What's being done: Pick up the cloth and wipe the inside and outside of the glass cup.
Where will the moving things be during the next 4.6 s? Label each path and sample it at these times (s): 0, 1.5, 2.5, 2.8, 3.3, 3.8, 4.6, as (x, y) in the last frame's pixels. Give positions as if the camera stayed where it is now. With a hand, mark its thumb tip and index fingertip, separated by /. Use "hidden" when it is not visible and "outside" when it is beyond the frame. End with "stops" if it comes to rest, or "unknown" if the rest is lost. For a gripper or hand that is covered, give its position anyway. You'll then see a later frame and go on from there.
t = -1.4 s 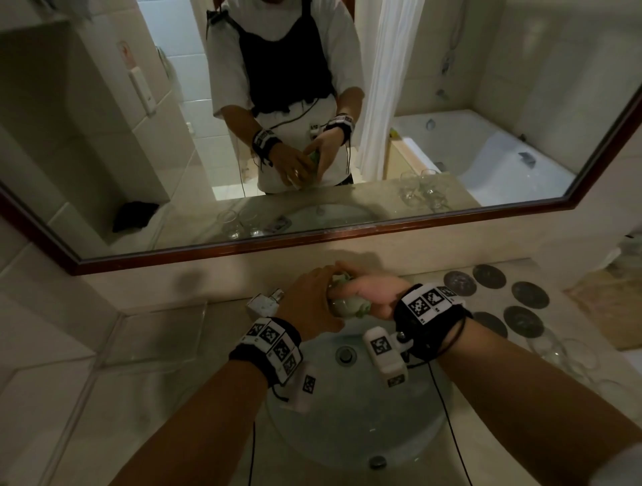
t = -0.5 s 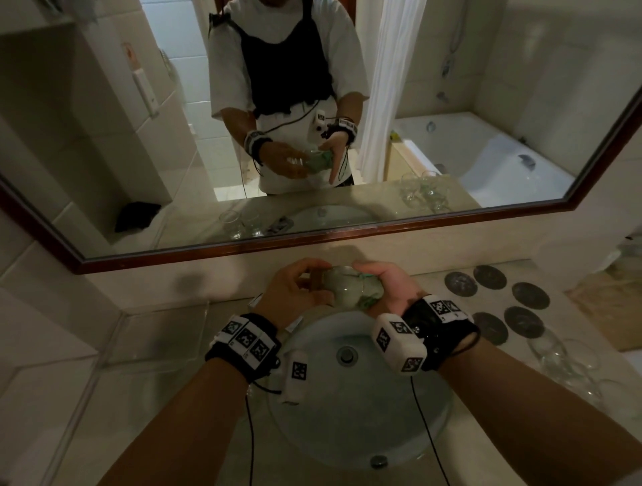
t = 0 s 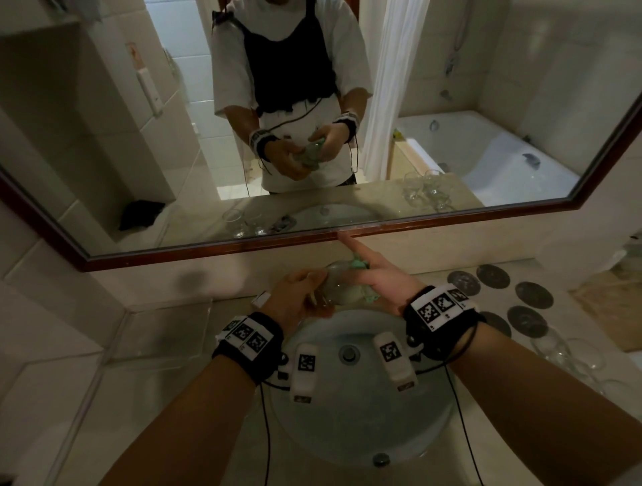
green cloth: (354, 282) (355, 284) (377, 299) (394, 287) (419, 282) (416, 277) (289, 290)
clear glass cup: (338, 285) (344, 287) (361, 290) (400, 285) (462, 278) (463, 276) (279, 310)
left hand: (324, 271)/(333, 276) (333, 285)/(333, 275) (359, 307)/(355, 274) (379, 288)/(365, 270) (405, 254)/(406, 283) (426, 302)/(397, 261) (294, 330)/(270, 300)
right hand: (336, 281)/(334, 234) (346, 299)/(338, 256) (369, 281)/(359, 267) (384, 282)/(375, 254) (423, 312)/(397, 250) (413, 287)/(395, 262) (283, 283)/(279, 267)

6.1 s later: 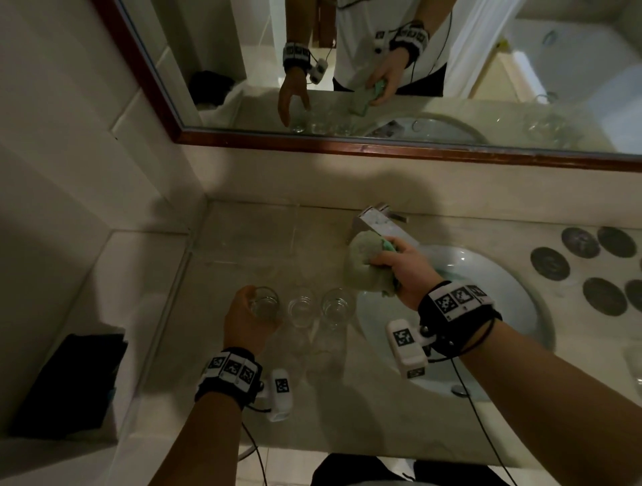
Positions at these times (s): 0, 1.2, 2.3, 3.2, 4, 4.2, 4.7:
green cloth: (368, 264) outside outside (596, 269) (530, 268) (534, 276) (550, 287)
clear glass cup: hidden hidden outside (554, 280) (500, 275) (511, 276) (483, 302)
left hand: (281, 317)/(259, 291) (635, 279)/(632, 260) outside (568, 283)/(544, 250) (527, 272)/(478, 246) (530, 273)/(494, 250) (517, 292)/(475, 292)
right hand: (368, 259)/(369, 243) outside outside (608, 285)/(586, 261) (539, 277)/(523, 257) (542, 281)/(527, 263) (556, 284)/(541, 269)

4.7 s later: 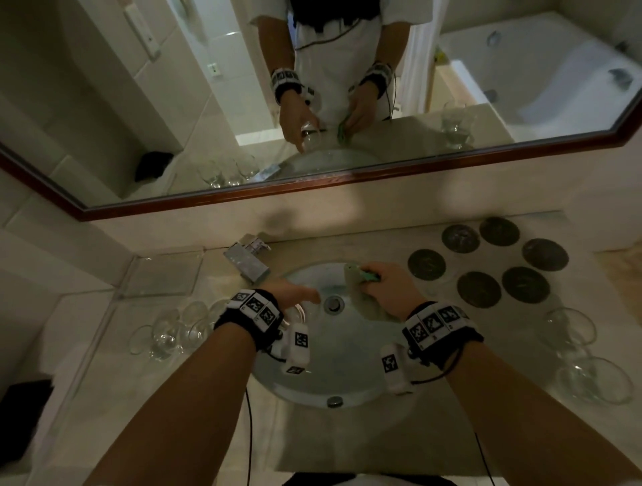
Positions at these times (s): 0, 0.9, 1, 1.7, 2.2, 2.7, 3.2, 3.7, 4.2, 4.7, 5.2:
green cloth: (361, 289) (347, 286) (346, 283) (323, 264) (340, 271) (330, 263) (339, 271) (345, 267) (327, 266) (314, 257) (339, 264)
clear glass cup: (299, 312) (313, 282) (313, 280) (316, 271) (328, 270) (329, 269) (331, 274) (333, 268) (323, 273) (312, 261) (329, 266)
left hand: (322, 298)/(302, 303) (333, 273)/(306, 266) (331, 268)/(305, 264) (316, 256)/(307, 258) (325, 249)/(329, 255) (327, 250)/(328, 261) (320, 248)/(328, 254) (316, 243)/(318, 255) (311, 252)/(319, 256) (313, 251)/(320, 249) (315, 236)/(320, 244)
right hand: (363, 285)/(355, 274) (353, 263)/(341, 264) (344, 268)/(333, 260) (320, 266)/(324, 245) (333, 250)/(326, 250) (329, 258)/(324, 245) (327, 247)/(320, 249) (352, 230)/(317, 251) (313, 250)/(311, 242) (301, 282)/(306, 233) (325, 239)/(312, 249)

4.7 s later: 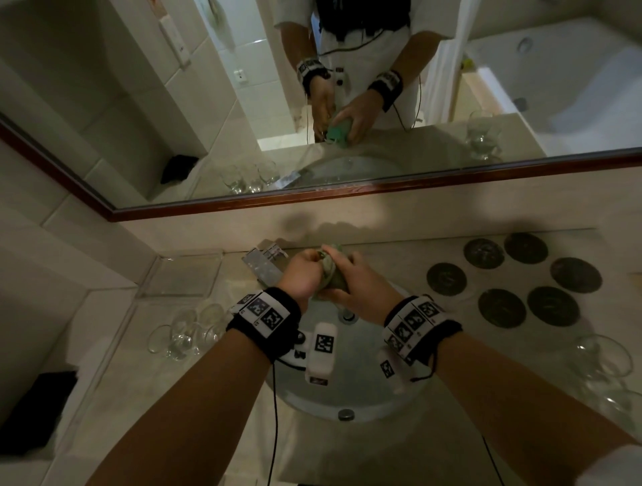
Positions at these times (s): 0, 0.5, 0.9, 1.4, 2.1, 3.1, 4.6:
green cloth: (331, 269) (357, 278) (364, 271) (351, 277) (346, 266) (355, 273) (361, 291)
clear glass cup: (329, 273) (346, 279) (351, 270) (343, 279) (343, 274) (340, 270) (350, 269)
left hand: (331, 263)/(338, 260) (334, 248)/(338, 256) (331, 244)/(335, 258) (339, 258)/(346, 260) (339, 264)/(352, 270) (315, 256)/(316, 271) (358, 264)/(350, 277)
right hand: (317, 293)/(325, 244) (343, 252)/(330, 260) (367, 232)/(327, 258) (335, 266)/(331, 258) (330, 275)/(330, 254) (348, 235)/(315, 267) (350, 251)/(333, 262)

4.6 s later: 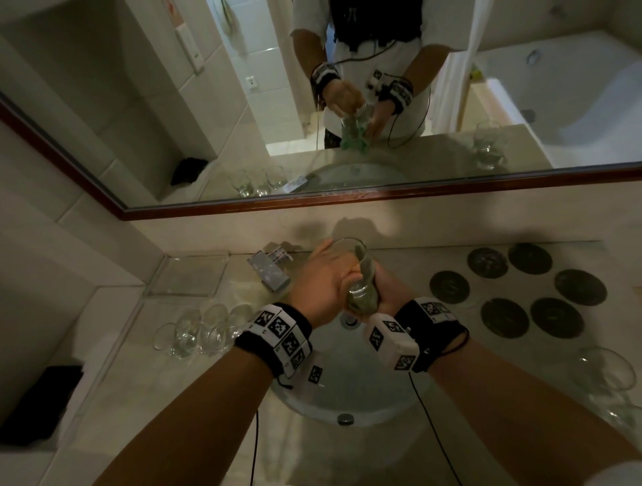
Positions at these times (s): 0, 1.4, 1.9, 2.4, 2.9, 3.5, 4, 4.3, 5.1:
green cloth: (363, 295) (370, 268) (380, 258) (357, 275) (342, 279) (320, 272) (326, 259) (308, 255) (303, 255)
clear glass cup: (353, 273) (348, 265) (339, 269) (346, 278) (328, 284) (295, 269) (300, 259) (291, 255) (295, 258)
left hand: (360, 268)/(353, 281) (358, 276)/(339, 242) (351, 292)/(335, 254) (363, 307)/(355, 266) (345, 309)/(331, 258) (304, 291)/(294, 256) (298, 280)/(291, 244) (294, 278)/(290, 242) (299, 254)/(304, 248)
right hand: (354, 256)/(337, 266) (360, 267)/(351, 268) (383, 245)/(375, 247) (347, 272)/(341, 256) (328, 266)/(318, 267) (305, 256)/(303, 251) (319, 247)/(332, 242) (312, 234)/(301, 240) (286, 252)/(306, 210)

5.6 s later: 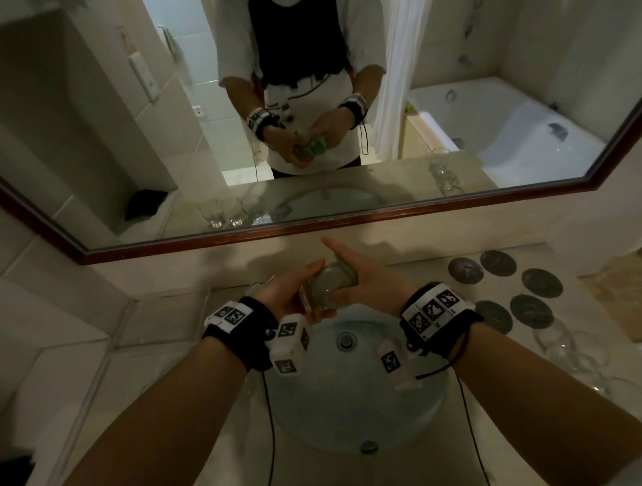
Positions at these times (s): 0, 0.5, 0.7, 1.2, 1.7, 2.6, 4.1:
green cloth: (336, 281) (372, 286) (378, 284) (377, 275) (355, 296) (294, 348) (294, 357)
clear glass cup: (327, 286) (353, 281) (360, 281) (366, 284) (344, 305) (288, 354) (222, 425)
left hand: (326, 258)/(338, 288) (360, 301)/(360, 264) (364, 296)/(362, 264) (358, 269)/(362, 295) (334, 281)/(345, 301) (310, 371)/(286, 343) (232, 418)/(213, 409)
right hand: (331, 295)/(329, 237) (366, 267)/(360, 261) (369, 260)/(360, 264) (374, 299)/(358, 246) (354, 317)/(340, 262) (276, 329)/(278, 316) (291, 347)/(293, 340)

